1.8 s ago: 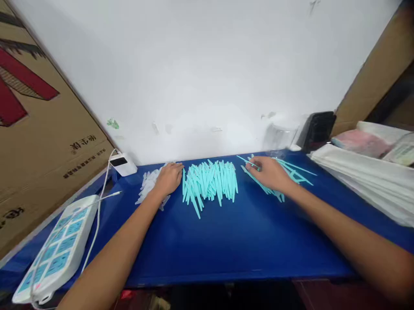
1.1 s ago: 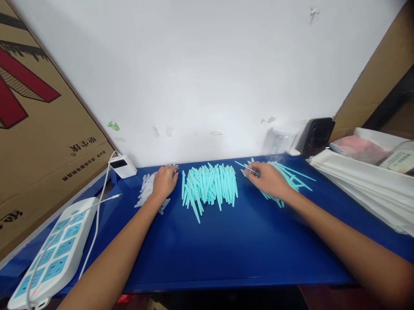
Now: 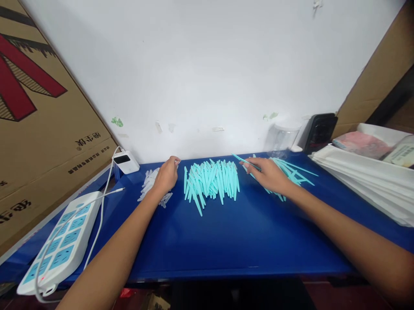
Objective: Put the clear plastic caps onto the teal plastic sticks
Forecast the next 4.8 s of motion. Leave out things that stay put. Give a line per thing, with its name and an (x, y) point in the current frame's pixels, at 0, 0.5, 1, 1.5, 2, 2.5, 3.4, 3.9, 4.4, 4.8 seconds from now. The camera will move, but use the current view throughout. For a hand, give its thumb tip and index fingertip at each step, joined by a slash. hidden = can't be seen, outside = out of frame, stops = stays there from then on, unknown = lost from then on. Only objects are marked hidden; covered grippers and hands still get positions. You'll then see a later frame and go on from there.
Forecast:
teal plastic stick: (245, 162) (231, 173) (229, 175) (229, 174) (228, 178) hidden hidden hidden hidden hidden
clear plastic cap: (178, 160) (209, 173) (214, 174) (215, 174) (216, 176) hidden hidden hidden hidden hidden
bunch of teal plastic sticks: hidden hidden hidden hidden hidden hidden (237, 177) (239, 165) (240, 163) (227, 172)
left hand: (178, 162)/(180, 161) (207, 171)/(208, 172) (212, 177)/(212, 171) (211, 176)/(210, 171) (212, 178)/(212, 172) (203, 170)/(204, 165) (182, 172)/(175, 176) (181, 172)/(175, 175) (179, 169)/(174, 173) (221, 178)/(221, 189)
right hand: (245, 164)/(245, 172) (237, 174)/(237, 176) (237, 174)/(236, 179) (238, 171)/(237, 177) (236, 176)/(234, 180) (240, 169)/(238, 172) (235, 182)/(242, 186) (242, 176)/(245, 179) (245, 176)/(248, 183) (233, 185)/(234, 192)

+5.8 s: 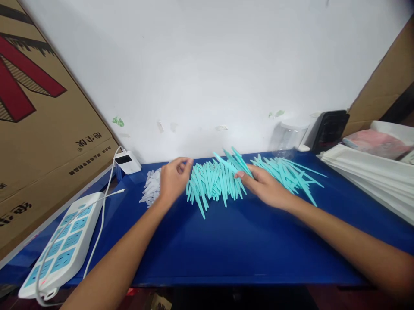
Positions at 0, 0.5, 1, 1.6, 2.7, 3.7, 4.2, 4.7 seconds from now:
bunch of teal plastic sticks: (239, 164) (244, 161) (243, 162) (247, 164) (245, 168) (266, 164) (253, 160) (250, 160)
clear plastic cap: hidden hidden (179, 162) (198, 165) (208, 173) hidden hidden hidden
left hand: (193, 161)/(191, 164) (180, 172)/(183, 170) (175, 173)/(180, 164) (197, 166)/(199, 168) (208, 172)/(207, 177) (180, 165)/(178, 168) (171, 172)/(171, 173) (181, 181)/(172, 186)
right hand: (237, 172)/(237, 180) (244, 166)/(242, 172) (243, 166)/(242, 173) (241, 171)/(254, 182) (241, 177)/(247, 185) (268, 166)/(273, 171) (254, 164)/(250, 168) (251, 165)/(249, 173)

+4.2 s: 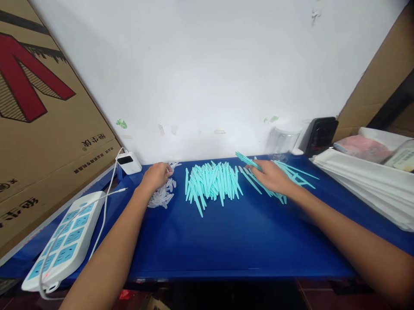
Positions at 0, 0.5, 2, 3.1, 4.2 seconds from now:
bunch of teal plastic sticks: (249, 162) (246, 162) (242, 169) (234, 174) (239, 168)
clear plastic cap: hidden (180, 179) (210, 175) (213, 177) hidden
left hand: (171, 172)/(171, 174) (180, 182)/(172, 185) (207, 176)/(206, 176) (213, 178)/(210, 180) (192, 168)/(191, 165)
right hand: (250, 166)/(247, 170) (247, 166)/(246, 174) (238, 175)/(246, 181) (232, 180)/(234, 184) (238, 171)/(251, 184)

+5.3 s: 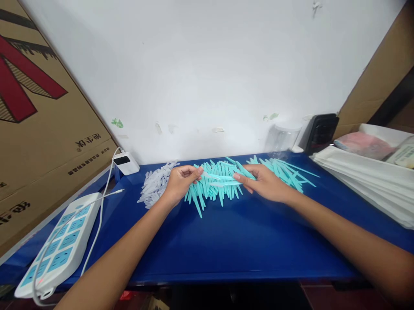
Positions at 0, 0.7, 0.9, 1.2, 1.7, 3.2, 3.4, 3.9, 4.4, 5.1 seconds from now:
bunch of teal plastic sticks: (234, 174) (233, 175) (233, 177) (230, 178) (263, 162) (249, 164) (248, 164) (249, 164) (249, 164) (238, 170)
clear plastic cap: (205, 174) (209, 175) (213, 180) (213, 179) hidden hidden hidden hidden hidden hidden
clear plastic cap: hidden hidden hidden hidden hidden hidden hidden hidden (172, 163) (205, 174)
left hand: (204, 168)/(201, 175) (208, 170)/(205, 180) (213, 174)/(208, 184) (210, 172)/(209, 179) (184, 166)/(181, 170) (169, 200)/(166, 190) (168, 195)/(166, 188) (167, 183)/(164, 183) (172, 160)/(173, 159) (204, 169)/(204, 180)
right hand: (234, 178)/(249, 188) (233, 178)/(248, 189) (231, 181)/(244, 187) (232, 178)/(244, 187) (270, 165)/(272, 169) (247, 169)/(252, 166) (247, 169)/(251, 167) (247, 168)/(252, 168) (245, 168)/(250, 166) (237, 173)/(246, 184)

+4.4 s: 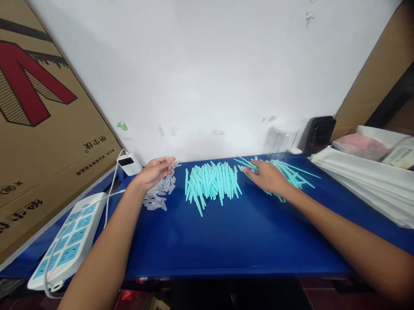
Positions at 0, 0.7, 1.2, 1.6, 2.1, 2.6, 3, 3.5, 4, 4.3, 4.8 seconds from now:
bunch of teal plastic sticks: (248, 164) (236, 171) (231, 174) (231, 175) (228, 182) (248, 164) hidden hidden hidden hidden hidden
clear plastic cap: (174, 164) (205, 175) (211, 178) (211, 179) (214, 185) hidden hidden hidden hidden hidden hidden
teal plastic stick: hidden hidden hidden hidden hidden hidden (259, 153) (242, 163) (230, 178) (230, 181) (230, 183)
left hand: (174, 161)/(175, 160) (204, 170)/(205, 180) (211, 176)/(211, 192) (211, 178)/(211, 194) (217, 186)/(215, 201) (202, 169)/(206, 182) (204, 171)/(203, 185) (211, 181)/(216, 189) (213, 181)/(210, 198) (214, 183)/(210, 199) (217, 189)/(216, 198)
right hand: (244, 168)/(249, 167) (235, 173)/(244, 184) (234, 179)/(242, 183) (233, 179)/(241, 183) (228, 188)/(236, 190) (246, 165)/(252, 174) (263, 161)/(266, 164) (241, 166)/(248, 174) (236, 182)/(241, 190) (236, 184)/(245, 193) (235, 186)/(246, 195)

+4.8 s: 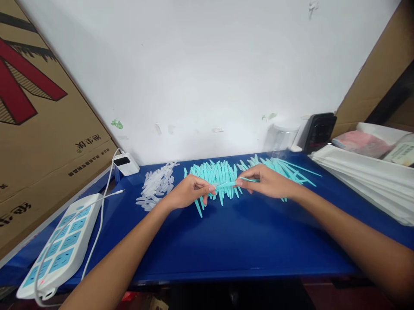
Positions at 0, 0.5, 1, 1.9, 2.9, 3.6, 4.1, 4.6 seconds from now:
teal plastic stick: (230, 183) (229, 186) (249, 162) hidden hidden hidden hidden hidden
clear plastic cap: (215, 186) (217, 190) (237, 160) hidden hidden hidden hidden hidden
teal plastic stick: hidden hidden hidden (239, 171) (229, 180) hidden hidden hidden
left hand: (217, 189)/(216, 198) (219, 192)/(218, 203) (204, 175)/(211, 175) (213, 179)/(214, 174) (214, 180)/(215, 179) (185, 169)/(181, 168) (169, 169)/(161, 170) (173, 172)/(167, 173)
right hand: (236, 186)/(246, 195) (234, 191)/(240, 198) (247, 165)/(248, 172) (242, 171)/(239, 178) (236, 181)/(234, 185) (259, 166)/(257, 163) (235, 183)/(241, 180) (248, 185)/(247, 183)

